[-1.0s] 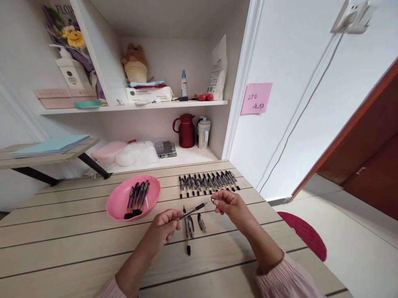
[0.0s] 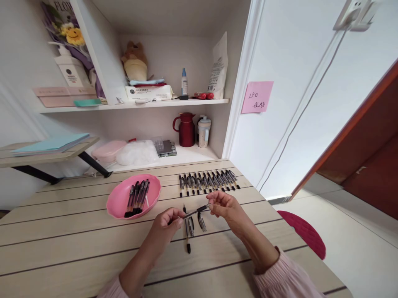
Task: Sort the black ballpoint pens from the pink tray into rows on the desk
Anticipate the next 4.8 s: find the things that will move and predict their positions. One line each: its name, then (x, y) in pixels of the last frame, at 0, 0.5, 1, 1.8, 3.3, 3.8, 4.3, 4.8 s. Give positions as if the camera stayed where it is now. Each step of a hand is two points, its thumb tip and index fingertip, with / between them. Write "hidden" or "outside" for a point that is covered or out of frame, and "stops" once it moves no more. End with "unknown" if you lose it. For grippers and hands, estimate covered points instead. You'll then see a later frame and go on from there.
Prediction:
black ballpoint pen: (193, 213) (192, 212) (193, 212) (193, 211) (189, 210) (188, 214) (193, 216) (131, 194)
clear pen cap with black clip: (201, 222) (201, 222) (201, 222) (201, 222) (215, 194) (204, 205) (202, 206) (132, 185)
left hand: (184, 219)/(184, 217) (184, 219)/(184, 216) (184, 219)/(184, 217) (184, 218)/(184, 216) (181, 219)/(183, 216) (182, 221)/(184, 218) (182, 227)/(188, 227) (132, 200)/(133, 207)
right hand: (209, 206)/(207, 199) (208, 204)/(207, 204) (207, 205)/(207, 204) (206, 206)/(206, 204) (215, 194)/(214, 189) (202, 207)/(202, 204) (202, 206)/(201, 203) (199, 209)/(199, 208)

